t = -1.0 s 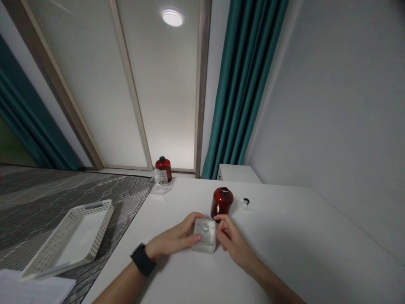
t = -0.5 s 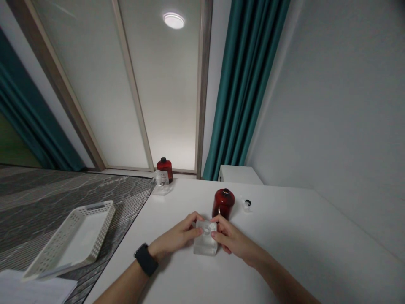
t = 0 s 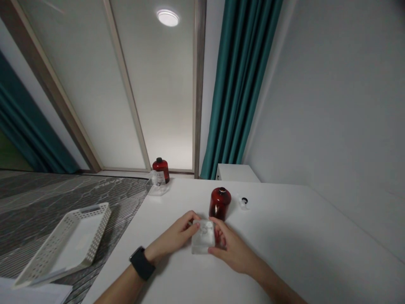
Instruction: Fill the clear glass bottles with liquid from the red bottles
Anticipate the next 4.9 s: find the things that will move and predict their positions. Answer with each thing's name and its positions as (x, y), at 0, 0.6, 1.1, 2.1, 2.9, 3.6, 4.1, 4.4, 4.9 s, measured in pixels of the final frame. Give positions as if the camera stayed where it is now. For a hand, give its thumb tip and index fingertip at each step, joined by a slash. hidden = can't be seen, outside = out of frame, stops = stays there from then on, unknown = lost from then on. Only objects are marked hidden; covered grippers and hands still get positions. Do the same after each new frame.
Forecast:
clear square glass bottle: (203, 237) (209, 236) (212, 236) (212, 236) (212, 237) (213, 237) (212, 237) (213, 237) (216, 237)
white pump top with tube: (242, 204) (242, 204) (242, 204) (244, 206) (255, 209) (230, 218) (214, 228) stops
left hand: (201, 222)/(201, 228) (205, 249)/(208, 219) (211, 252)/(210, 227) (209, 249)/(209, 225) (211, 254)/(209, 228) (210, 252)/(211, 226) (212, 253)/(211, 226) (211, 244)/(211, 220) (211, 252)/(212, 225)
right hand: (210, 251)/(208, 220) (217, 254)/(217, 215) (222, 253)/(214, 223) (242, 207)/(241, 201) (257, 211)/(255, 207) (233, 219)/(226, 214) (215, 228)/(210, 222) (216, 231)/(211, 224) (217, 232)/(214, 224)

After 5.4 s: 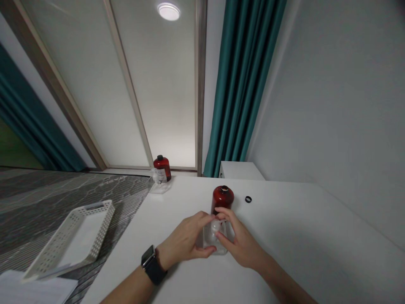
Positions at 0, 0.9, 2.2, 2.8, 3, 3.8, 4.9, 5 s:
left hand: (213, 247)/(217, 218) (209, 250)/(217, 220) (209, 250)/(207, 223) stops
right hand: (219, 233)/(215, 211) (220, 234)/(216, 207) (220, 234)/(220, 201) (217, 237)/(216, 205) (217, 238)/(215, 206) (220, 234)/(216, 206) (217, 237)/(212, 210) (216, 237)/(212, 210)

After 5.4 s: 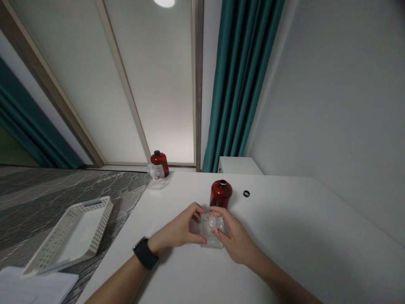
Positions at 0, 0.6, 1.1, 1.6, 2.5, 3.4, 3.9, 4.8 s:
clear square glass bottle: (212, 231) (213, 232) (213, 233) (213, 232) (194, 199) (194, 191) stops
white pump top with tube: (213, 221) (213, 223) (213, 223) (213, 223) (193, 192) (194, 184) stops
red bottle with white label: (220, 194) (220, 194) (220, 194) (220, 194) (220, 194) (214, 206) (207, 212) (209, 213)
left hand: (208, 244)/(207, 217) (208, 244)/(208, 218) (207, 246)/(209, 217) (209, 246)/(207, 220) (188, 203)/(188, 188) (197, 209)/(199, 193) (207, 224)/(201, 192) (210, 229)/(210, 199)
right hand: (213, 229)/(208, 210) (214, 234)/(207, 217) (217, 231)/(207, 219) (214, 228)/(210, 225) (234, 201)/(237, 190) (217, 218)/(222, 188) (233, 202)/(226, 195) (240, 197)/(237, 192)

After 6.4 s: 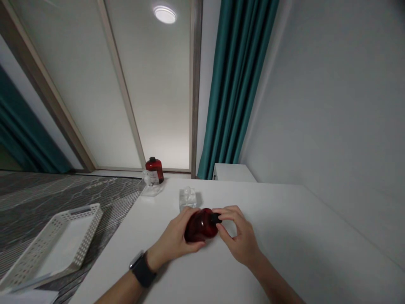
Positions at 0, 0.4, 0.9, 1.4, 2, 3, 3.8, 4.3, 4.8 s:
left hand: (202, 242)/(203, 212) (202, 242)/(203, 212) (203, 241)/(203, 213) (204, 244)/(204, 214) (201, 242)/(203, 213) (197, 245)/(200, 213) (192, 239)/(198, 213) (196, 243)/(199, 215) (204, 248)/(205, 220)
right hand: (220, 223)/(218, 221) (222, 222)/(216, 211) (223, 224)/(217, 216) (221, 224)/(220, 222) (223, 218)/(226, 222) (219, 223)/(217, 221) (217, 227)/(214, 221) (215, 228)/(213, 227) (220, 222)/(223, 233)

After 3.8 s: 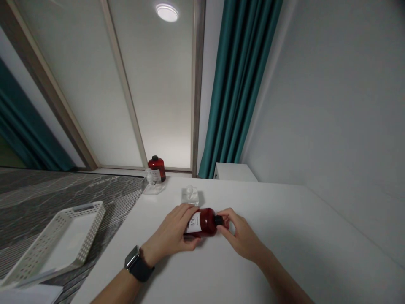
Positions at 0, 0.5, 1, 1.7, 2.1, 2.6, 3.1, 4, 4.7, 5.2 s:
clear square glass bottle: (190, 198) (190, 198) (190, 198) (190, 198) (190, 198) (190, 198) (190, 198) (190, 201) (201, 222) (211, 223)
white pump top with tube: (190, 191) (190, 191) (190, 191) (190, 191) (190, 191) (190, 191) (190, 191) (190, 193) (202, 213) (212, 214)
red bottle with white label: (201, 223) (200, 226) (206, 231) (205, 230) (208, 225) (207, 218) (212, 221) (215, 211) (210, 195) (210, 195)
black bottle cap: (219, 220) (219, 224) hidden hidden hidden (208, 200) (214, 206) (217, 196) (211, 181) (211, 181)
left hand: (195, 237)/(201, 212) (199, 241)/(202, 214) (207, 247)/(208, 218) (205, 244)/(207, 217) (207, 239)/(206, 211) (201, 224)/(203, 206) (199, 225)/(201, 216) (189, 207)/(185, 190) (197, 232)/(195, 209) (202, 228)/(200, 205)
right hand: (220, 226)/(217, 220) (218, 227)/(216, 226) (223, 221)/(226, 232) (221, 217)/(226, 234) (222, 213)/(229, 228) (220, 214)/(215, 206) (209, 232)/(218, 199) (212, 217)/(222, 193) (217, 217)/(217, 200) (213, 237)/(211, 213)

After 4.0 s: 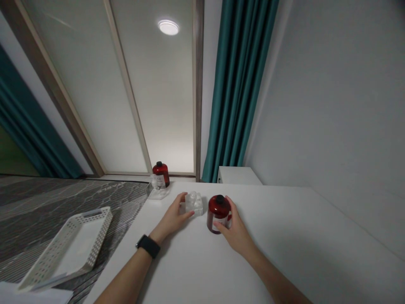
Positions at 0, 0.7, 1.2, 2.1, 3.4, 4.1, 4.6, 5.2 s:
clear square glass bottle: (194, 204) (205, 225) (215, 226) (260, 213) (282, 186) stops
white pump top with tube: (194, 197) (205, 217) (215, 217) (260, 207) (284, 182) stops
red bottle with white label: (218, 215) (213, 198) stops
black bottle cap: (220, 199) (214, 185) stops
left hand: (193, 210)/(189, 194) (201, 235)/(199, 213) (206, 231)/(204, 208) (255, 241)/(262, 218) (274, 221)/(274, 213) stops
right hand: (216, 221)/(225, 197) (221, 220)/(220, 203) (218, 240)/(214, 216) (265, 223)/(261, 205) (278, 192)/(290, 182) (278, 191)/(290, 180) (280, 193)/(299, 185) (280, 193)/(298, 184)

